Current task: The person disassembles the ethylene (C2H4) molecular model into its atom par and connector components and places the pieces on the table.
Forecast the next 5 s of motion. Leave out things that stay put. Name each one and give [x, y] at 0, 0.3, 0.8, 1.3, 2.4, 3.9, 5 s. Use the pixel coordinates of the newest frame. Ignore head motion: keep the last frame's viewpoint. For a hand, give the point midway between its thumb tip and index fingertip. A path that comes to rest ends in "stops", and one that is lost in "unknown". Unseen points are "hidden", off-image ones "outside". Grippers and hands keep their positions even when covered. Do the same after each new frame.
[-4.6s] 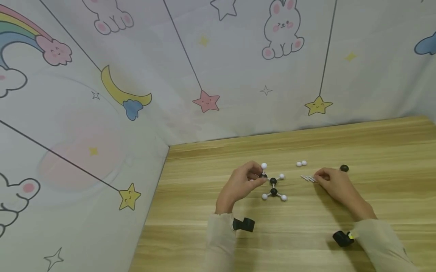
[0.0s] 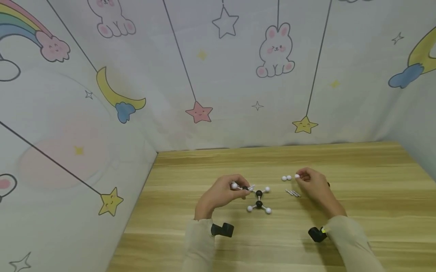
black atom ball with connector: [245, 189] [246, 189] [246, 189] [246, 189] [248, 188] [255, 189] [248, 187]
white atom ball: [234, 185] [235, 186] [235, 186] [235, 187] [237, 185] [245, 185] [240, 183]
short white connector rod: [250, 187] [251, 188] [252, 187] [252, 188] [254, 187] [260, 189] [266, 186]
short white connector rod: [240, 187] [240, 188] [240, 188] [241, 189] [243, 187] [250, 187] [244, 185]
right hand: [291, 175] [290, 177] [288, 176] [288, 176] [289, 175] [257, 188] [267, 183]

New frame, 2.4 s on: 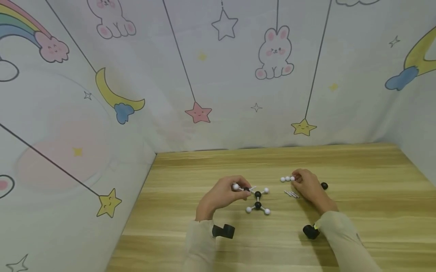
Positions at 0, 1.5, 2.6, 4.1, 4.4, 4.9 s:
white atom ball: [236, 187] [243, 187] [238, 185] [242, 175] stops
short white connector rod: [252, 189] [258, 191] [264, 188] [298, 193] stops
right hand: [288, 177] [255, 190] [265, 185] [295, 193] stops

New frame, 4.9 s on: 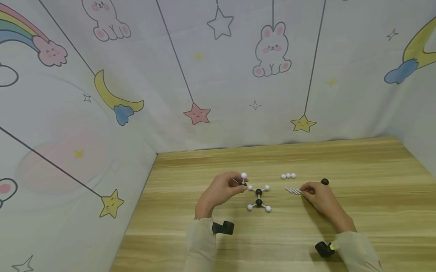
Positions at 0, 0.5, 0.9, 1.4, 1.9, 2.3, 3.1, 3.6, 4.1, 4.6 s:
black atom ball with connector: [244, 184] [243, 184] [254, 191] [255, 193] [256, 192] [255, 192] [239, 189] [242, 189] stops
white atom ball: [244, 175] [251, 178] [265, 188] [266, 191] [268, 190] [269, 190] [299, 172] [301, 175] stops
short white connector rod: [244, 181] [247, 182] [259, 190] [260, 193] [262, 192] [263, 192] [244, 189] [247, 189] stops
left hand: [243, 185] [245, 185] [255, 192] [256, 194] [257, 194] [256, 194] [240, 189] [243, 189] stops
right hand: [295, 191] [293, 183] [267, 182] [259, 190] [262, 189] [262, 189] [291, 171] [295, 174] stops

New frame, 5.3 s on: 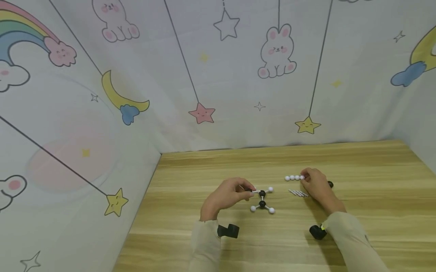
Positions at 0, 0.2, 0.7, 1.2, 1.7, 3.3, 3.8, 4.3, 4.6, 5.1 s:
black atom ball with connector: [249, 190] [249, 190] [250, 191] [254, 191] [255, 191] hidden [238, 189] [240, 189] stops
short white connector rod: [254, 192] [254, 191] [256, 191] [260, 191] [261, 192] hidden [298, 181] [309, 191] stops
right hand: [296, 176] [297, 177] [297, 173] [265, 184] [258, 191] unknown

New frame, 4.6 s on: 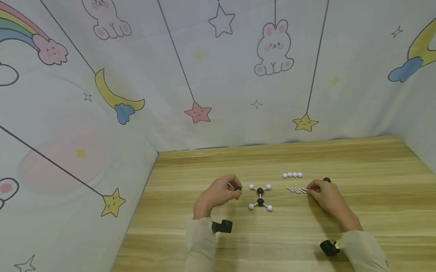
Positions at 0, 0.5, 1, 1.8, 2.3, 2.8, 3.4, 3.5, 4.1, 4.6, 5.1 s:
black atom ball with connector: [238, 189] [240, 189] [242, 189] [254, 185] [274, 177] [294, 174] [313, 179] [315, 179] [319, 182] stops
left hand: [238, 189] [239, 190] [242, 189] [254, 183] [272, 177] [292, 176] [310, 179] [311, 180] [314, 181] stops
right hand: [302, 190] [301, 190] [301, 191] [307, 191] [312, 197] [307, 205] [307, 216] [308, 218] stops

